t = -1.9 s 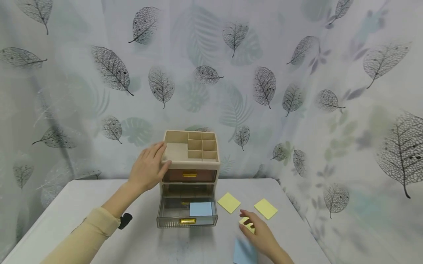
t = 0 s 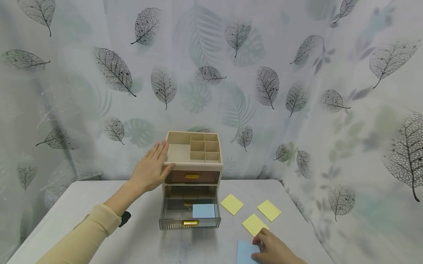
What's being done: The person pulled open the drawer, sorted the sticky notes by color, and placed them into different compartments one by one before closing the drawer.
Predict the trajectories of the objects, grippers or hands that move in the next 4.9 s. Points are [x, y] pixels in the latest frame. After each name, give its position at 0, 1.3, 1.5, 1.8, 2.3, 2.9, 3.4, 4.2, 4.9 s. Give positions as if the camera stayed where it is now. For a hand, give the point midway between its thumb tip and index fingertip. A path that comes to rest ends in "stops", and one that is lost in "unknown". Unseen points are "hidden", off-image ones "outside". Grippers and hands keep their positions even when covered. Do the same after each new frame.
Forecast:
blue sticky note pad: [248, 254] [248, 254] [248, 254] [248, 254] [247, 251] [246, 233] [240, 216] [224, 199] [207, 200]
right hand: [255, 252] [254, 249] [255, 247] [255, 246] [253, 240] [254, 223] [250, 207] [235, 193] [218, 191]

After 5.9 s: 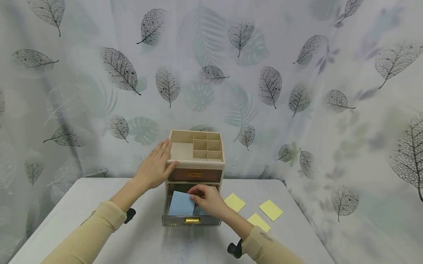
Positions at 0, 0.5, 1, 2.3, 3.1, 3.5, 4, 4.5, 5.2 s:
right hand: [190, 196] [186, 201] [185, 201] [185, 202] [190, 207] [190, 220] [190, 224] [189, 224] [188, 220]

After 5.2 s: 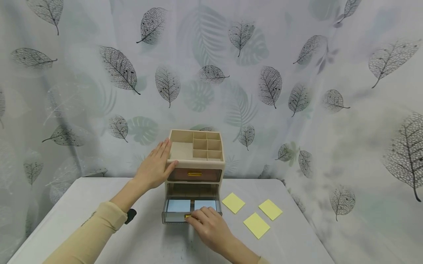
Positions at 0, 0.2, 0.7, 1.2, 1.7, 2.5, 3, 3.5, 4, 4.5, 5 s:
clear middle drawer with gold handle: [192, 209] [192, 207] [192, 203] [192, 198] [193, 194] [193, 190] stops
right hand: [189, 220] [189, 218] [190, 212] [190, 206] [190, 199] [192, 191] [192, 189] [193, 195] [192, 203] stops

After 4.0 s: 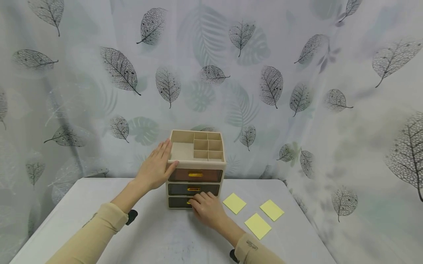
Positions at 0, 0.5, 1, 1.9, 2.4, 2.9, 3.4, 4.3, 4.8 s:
clear bottom drawer with gold handle: [193, 202] [192, 202] [193, 203] [192, 203] [192, 204] [192, 207] [192, 212] [192, 220] [191, 221]
right hand: [193, 204] [191, 204] [191, 203] [192, 202] [192, 205] [191, 210] [190, 216] [190, 230] [188, 233]

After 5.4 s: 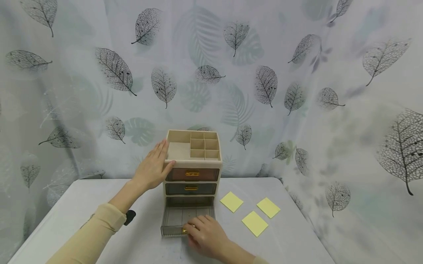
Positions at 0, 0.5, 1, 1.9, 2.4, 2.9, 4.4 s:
right hand: [187, 231] [204, 209] [224, 201] [252, 208] [258, 218] [258, 223] [262, 216]

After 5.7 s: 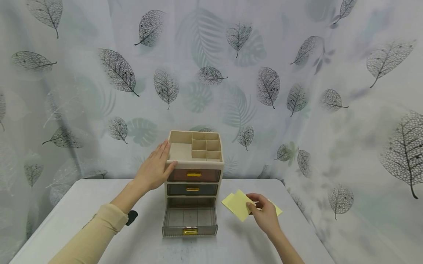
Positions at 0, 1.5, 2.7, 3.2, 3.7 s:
yellow sticky note pad: [240, 205] [200, 207] [179, 217] stops
right hand: [248, 200] [207, 200] [183, 210] [181, 214] [181, 215]

